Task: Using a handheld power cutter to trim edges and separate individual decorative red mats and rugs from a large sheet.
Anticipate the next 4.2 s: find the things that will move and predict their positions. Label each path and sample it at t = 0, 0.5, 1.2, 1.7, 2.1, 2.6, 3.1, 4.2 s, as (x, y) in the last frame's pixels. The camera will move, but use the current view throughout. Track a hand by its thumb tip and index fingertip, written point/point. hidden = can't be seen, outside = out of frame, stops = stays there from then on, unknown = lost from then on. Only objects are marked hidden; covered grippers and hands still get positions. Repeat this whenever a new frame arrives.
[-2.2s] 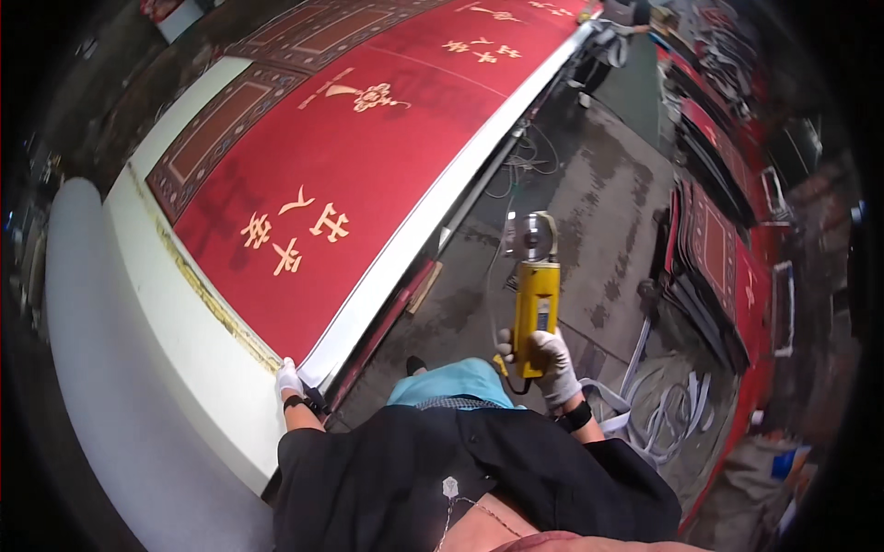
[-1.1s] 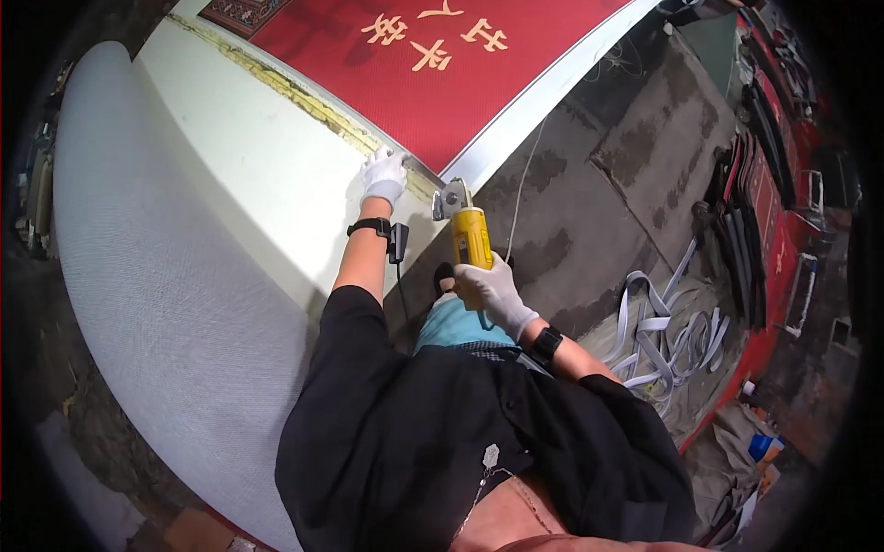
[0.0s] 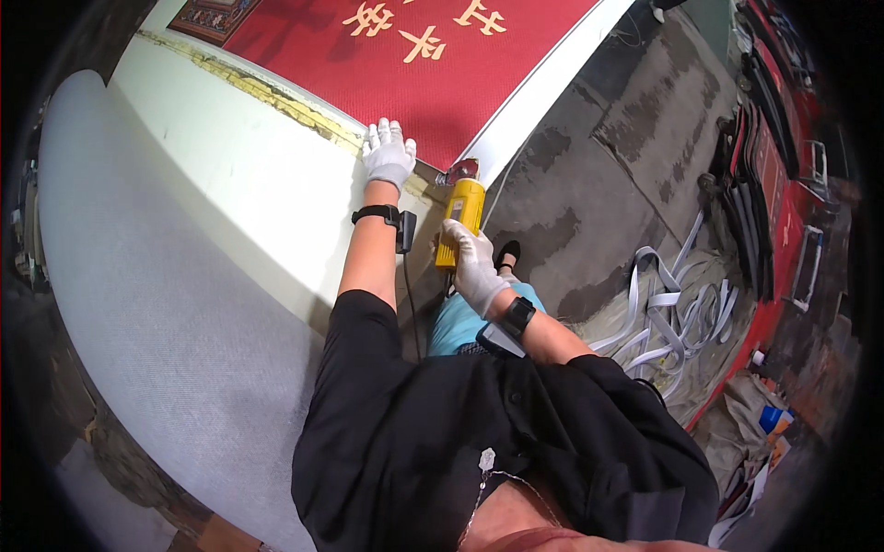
yellow handheld power cutter: (461, 215) (484, 177) (540, 112) (567, 72) (588, 47) (600, 29) (602, 23) (618, 7)
left hand: (410, 140)/(392, 121) (412, 113)/(379, 96) unknown
right hand: (446, 222)/(450, 222) (469, 182)/(472, 183) (527, 115)/(531, 119) (555, 72)/(558, 78) (576, 46)/(576, 51) (589, 27)/(590, 30) (590, 21)/(590, 24) (610, 5)/(611, 10)

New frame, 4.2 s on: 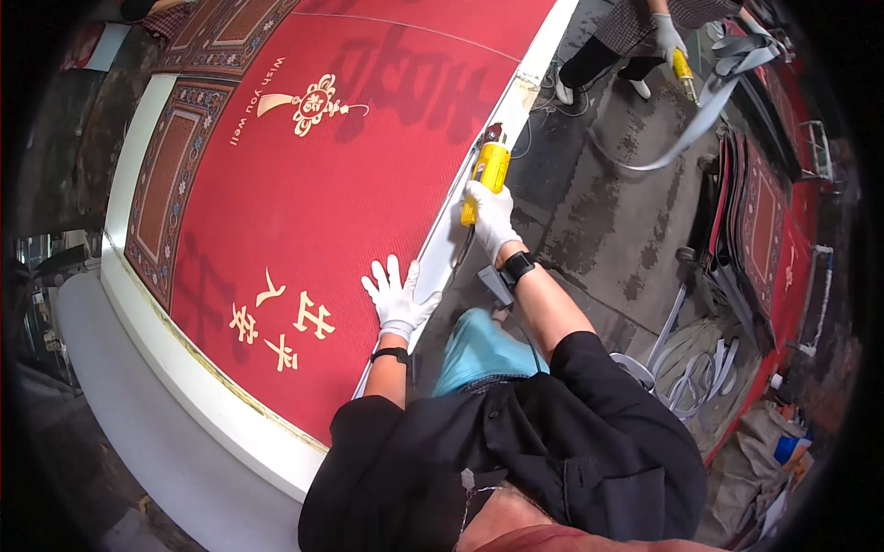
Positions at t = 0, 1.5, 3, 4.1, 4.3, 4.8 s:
yellow handheld power cutter: (488, 174) (617, 302) (594, 95) (534, 56) (516, 50) (475, 33)
left hand: (438, 296)/(413, 260) (375, 249)/(365, 250) (454, 109)/(453, 110) (435, 123)/(407, 124) (438, 124)/(409, 126) (365, 84)/(342, 95)
right hand: (470, 184)/(479, 182) (617, 302)/(602, 297) (608, 118)/(604, 98) (553, 72)/(545, 58) (534, 67)/(526, 55) (488, 46)/(488, 38)

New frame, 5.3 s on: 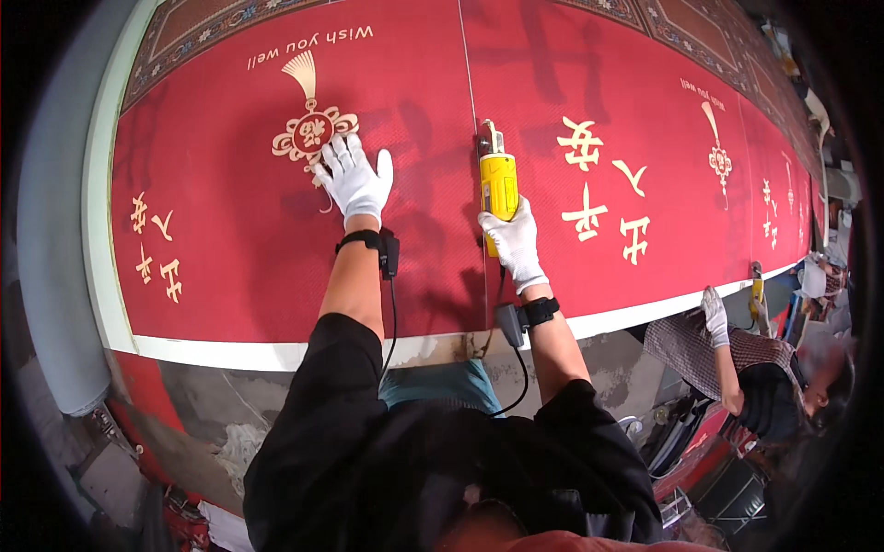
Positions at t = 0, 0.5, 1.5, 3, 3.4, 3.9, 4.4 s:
yellow handheld power cutter: (497, 185) (490, 109) (479, 11) (619, 426) (608, 411) (633, 405) (676, 388)
left hand: (383, 153)/(348, 134) (383, 161)/(347, 138) (383, 169)/(347, 147) (554, 239)/(543, 216) (558, 242)/(549, 219) (540, 234)/(529, 211) (525, 226)/(505, 206)
right hand: (482, 212)/(504, 197) (475, 133)/(493, 123) (463, 28)/(480, 23) (615, 459)/(600, 426) (602, 449)/(596, 409) (622, 440)/(617, 407) (668, 417)/(661, 392)

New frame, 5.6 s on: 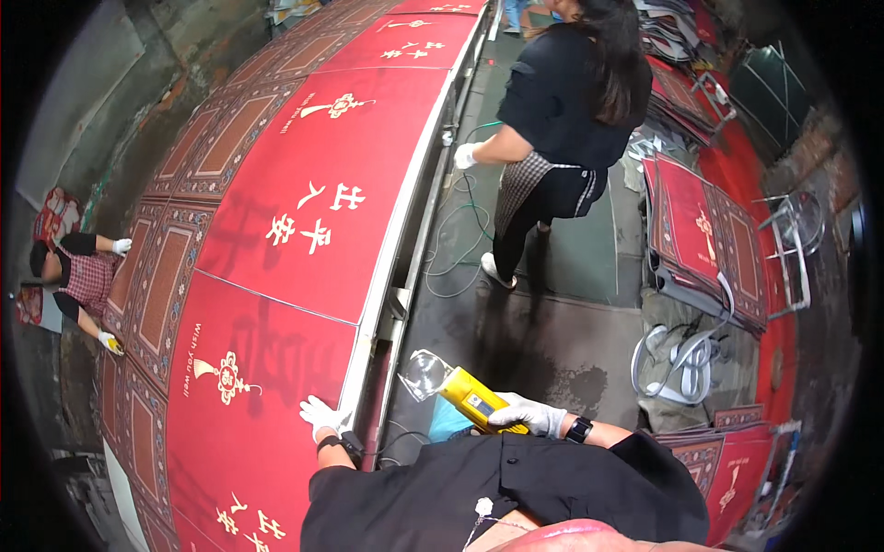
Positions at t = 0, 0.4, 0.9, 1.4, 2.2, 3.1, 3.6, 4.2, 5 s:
yellow handheld power cutter: (467, 395) (461, 318) (464, 228) (475, 203) (499, 189) (489, 281) (512, 318) (565, 319) (480, 387)
left hand: (352, 411)/(307, 398) (349, 426)/(305, 415) (362, 275)/(339, 265) (389, 293)/(345, 283) (386, 304)/(349, 289) (443, 438)/(443, 445) (470, 439)/(466, 436) (524, 430)/(519, 436) (342, 457)/(324, 460)
right hand: (491, 421)/(470, 409) (487, 338)/(466, 336) (481, 239)/(466, 247) (500, 206)/(482, 222) (519, 188)/(500, 206) (510, 288)/(492, 302) (542, 319)/(518, 336) (582, 319)/(565, 332) (489, 392)/(486, 401)

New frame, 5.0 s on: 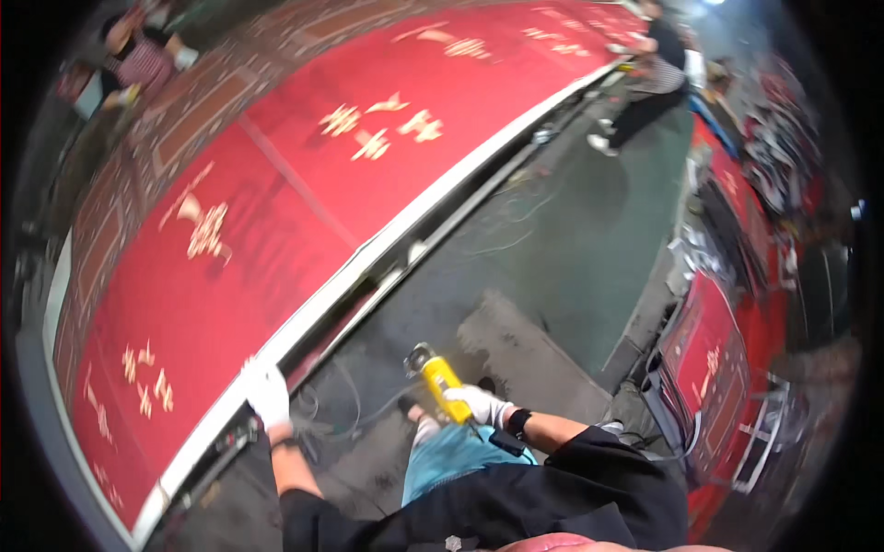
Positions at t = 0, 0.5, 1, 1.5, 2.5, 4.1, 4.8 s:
yellow handheld power cutter: (441, 382) (382, 347) hidden hidden hidden hidden hidden
red mat with gold characters: (200, 283) (200, 283) (200, 283) (200, 283) (200, 283) (179, 295) (148, 424)
left hand: (270, 368)/(252, 361) (264, 351)/(238, 347) (273, 355)/(243, 348) (272, 353)/(246, 349) (268, 346)/(246, 346) (55, 424)/(61, 426) (136, 512)/(139, 510)
right hand: (446, 392)/(438, 398) (381, 350)/(379, 350) (394, 323)/(393, 319) (411, 308)/(406, 306) (394, 238)/(403, 237) (191, 416)/(188, 404) (156, 482)/(162, 482)

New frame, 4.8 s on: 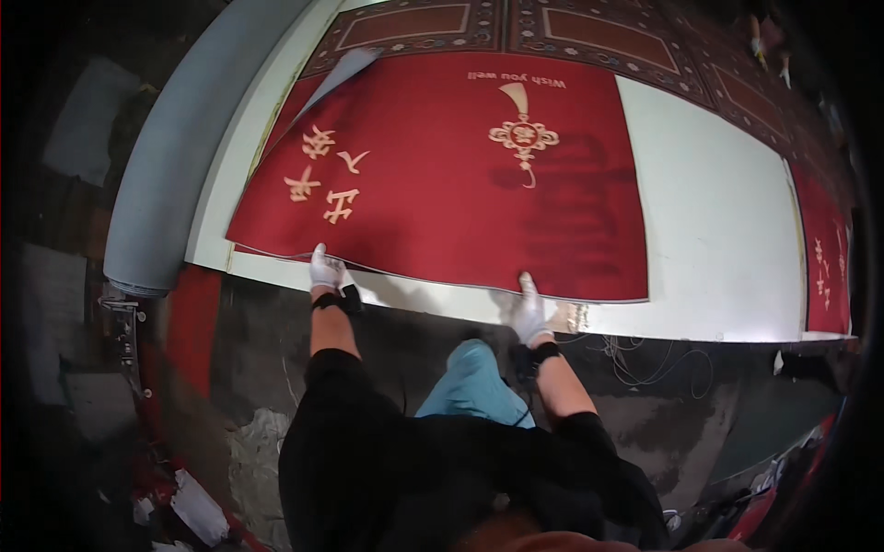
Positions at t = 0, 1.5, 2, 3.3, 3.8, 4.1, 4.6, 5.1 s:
red mat with gold characters: (293, 105) (649, 303) (649, 265) outside hidden outside outside outside
red mat with gold characters: (449, 172) (478, 172) (475, 173) outside hidden hidden outside outside
left hand: (349, 229)/(357, 231) (338, 237)/(343, 247) (310, 204)/(321, 211) outside unknown
right hand: (541, 278)/(526, 278) (541, 292)/(545, 315) (516, 251)/(509, 264) outside unknown

